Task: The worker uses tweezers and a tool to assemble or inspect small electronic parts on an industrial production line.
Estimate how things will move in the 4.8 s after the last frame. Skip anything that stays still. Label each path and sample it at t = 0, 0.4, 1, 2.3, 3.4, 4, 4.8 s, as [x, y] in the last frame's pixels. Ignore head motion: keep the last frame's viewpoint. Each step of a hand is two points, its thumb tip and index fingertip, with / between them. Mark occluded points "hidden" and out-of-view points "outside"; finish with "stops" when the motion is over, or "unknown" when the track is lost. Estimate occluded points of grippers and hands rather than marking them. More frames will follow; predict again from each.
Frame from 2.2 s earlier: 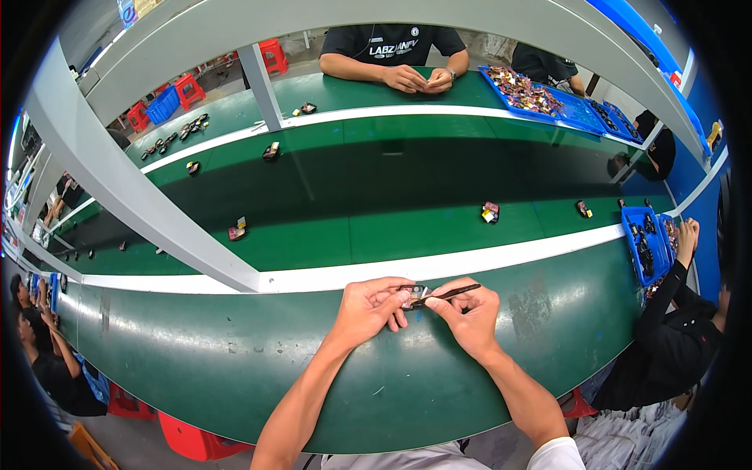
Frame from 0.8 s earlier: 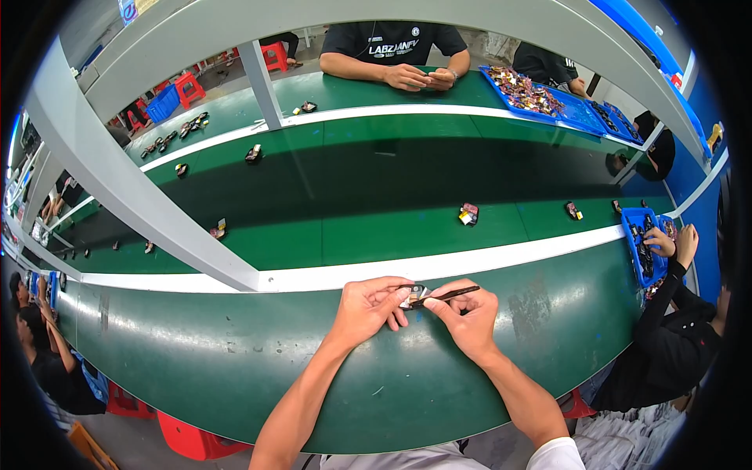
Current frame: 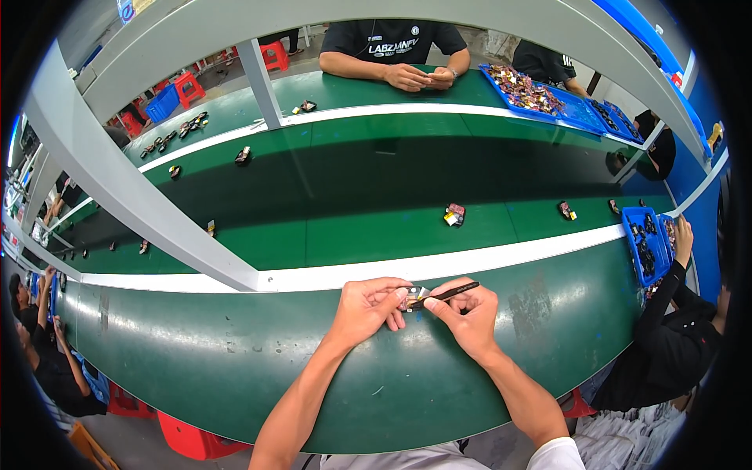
black tweezers: [449, 294] [445, 300] [439, 310] [434, 310] [437, 294] [447, 286] [445, 289]
small black electronic module with battery: [414, 297] [411, 296] [413, 300] [419, 300] [292, 222] stops
small black electronic module with battery: [454, 215] [454, 215] [454, 215] [454, 215] [401, 227] [404, 285] [407, 293]
left hand: [403, 293]/[411, 286] [399, 289]/[408, 283] [408, 292]/[406, 292] [404, 283]/[403, 284] [384, 216]/[386, 211] [373, 268]/[375, 265] [397, 284]/[395, 281]
right hand: [430, 300]/[435, 294] [426, 305]/[432, 299] [423, 311]/[427, 309] [420, 308]/[424, 307] [426, 297]/[434, 293] [433, 289]/[440, 284] [425, 297]/[433, 289]

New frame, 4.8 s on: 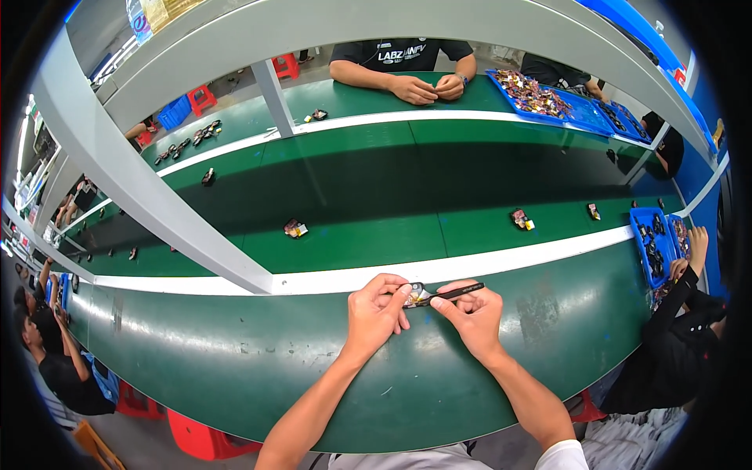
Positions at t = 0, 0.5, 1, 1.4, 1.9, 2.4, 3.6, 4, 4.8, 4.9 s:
black tweezers: [454, 293] [458, 292] [462, 292] [465, 295] [462, 298] [458, 298] [455, 305] [451, 316] stops
left hand: [407, 288]/[406, 285] [412, 292]/[412, 284] [414, 291]/[418, 281] [410, 290]/[420, 286] [410, 292]/[421, 289] [410, 296]/[421, 290] [408, 292]/[418, 287] stops
right hand: [435, 300]/[442, 293] [439, 300]/[443, 292] [441, 298]/[448, 290] [443, 301]/[450, 294] [441, 304]/[448, 299] [440, 305]/[445, 299] [438, 310]/[444, 303] [435, 315]/[439, 312] stops

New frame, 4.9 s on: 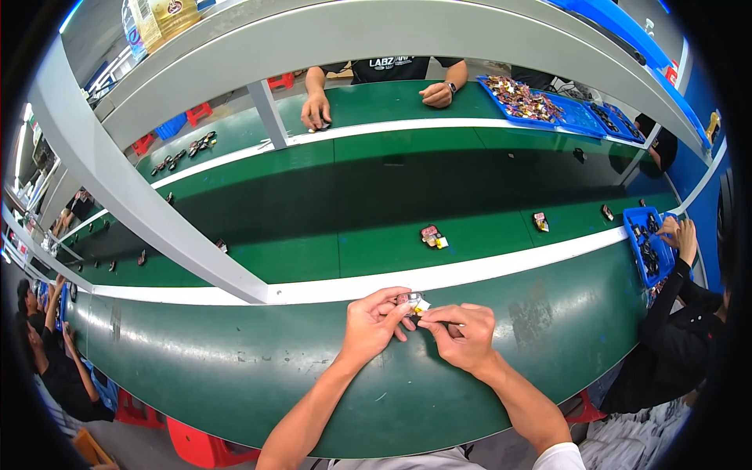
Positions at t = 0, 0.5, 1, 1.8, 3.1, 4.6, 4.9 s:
black tweezers: [442, 322] [436, 321] [445, 308] [442, 304] [450, 299] [453, 304] [451, 308]
small black electronic module with battery: [412, 304] [417, 308] [361, 236] [237, 253] stops
small black electronic module with battery: [434, 237] [434, 237] [434, 237] [408, 246] [391, 310] [398, 311] [397, 311]
left hand: [407, 306]/[411, 290] [405, 302]/[409, 292] [346, 219]/[338, 217] [386, 233]/[379, 235] [406, 302]/[408, 297] stops
right hand: [428, 318]/[430, 319] [426, 316]/[428, 318] [431, 307]/[437, 302] [432, 307]/[438, 300] [434, 309]/[439, 300] [430, 311]/[437, 304] [430, 313]/[437, 308]

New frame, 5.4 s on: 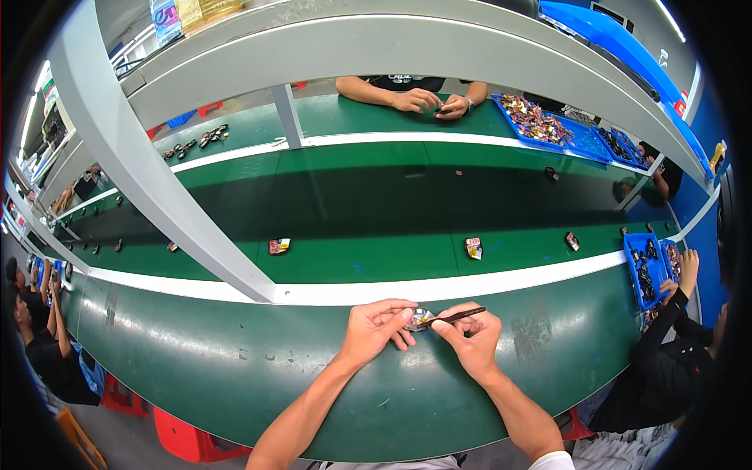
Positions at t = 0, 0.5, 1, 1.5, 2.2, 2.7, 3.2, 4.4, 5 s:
black tweezers: [455, 317] [450, 325] [450, 331] [445, 332] [444, 331] [445, 325] [450, 313] [456, 310] [456, 309]
small black electronic module with battery: [418, 318] [419, 319] [428, 319] [436, 325] [442, 329] [443, 313] hidden [284, 240] [284, 240]
small black electronic module with battery: [474, 248] [474, 248] [474, 248] [474, 248] [474, 248] [474, 248] [474, 248] [462, 319] [450, 309]
left hand: [407, 312]/[415, 306] [407, 311]/[416, 305] [412, 318]/[416, 307] [414, 313]/[411, 308] [410, 310]/[410, 308] [401, 299]/[403, 297] [356, 219]/[349, 219] [414, 306]/[414, 305] [409, 300]/[409, 300]
right hand: [436, 323]/[443, 316] [432, 328]/[437, 323] [432, 331]/[437, 330] [427, 332]/[433, 331] [427, 331]/[433, 330] [431, 324]/[437, 321] [439, 313]/[446, 307] stops

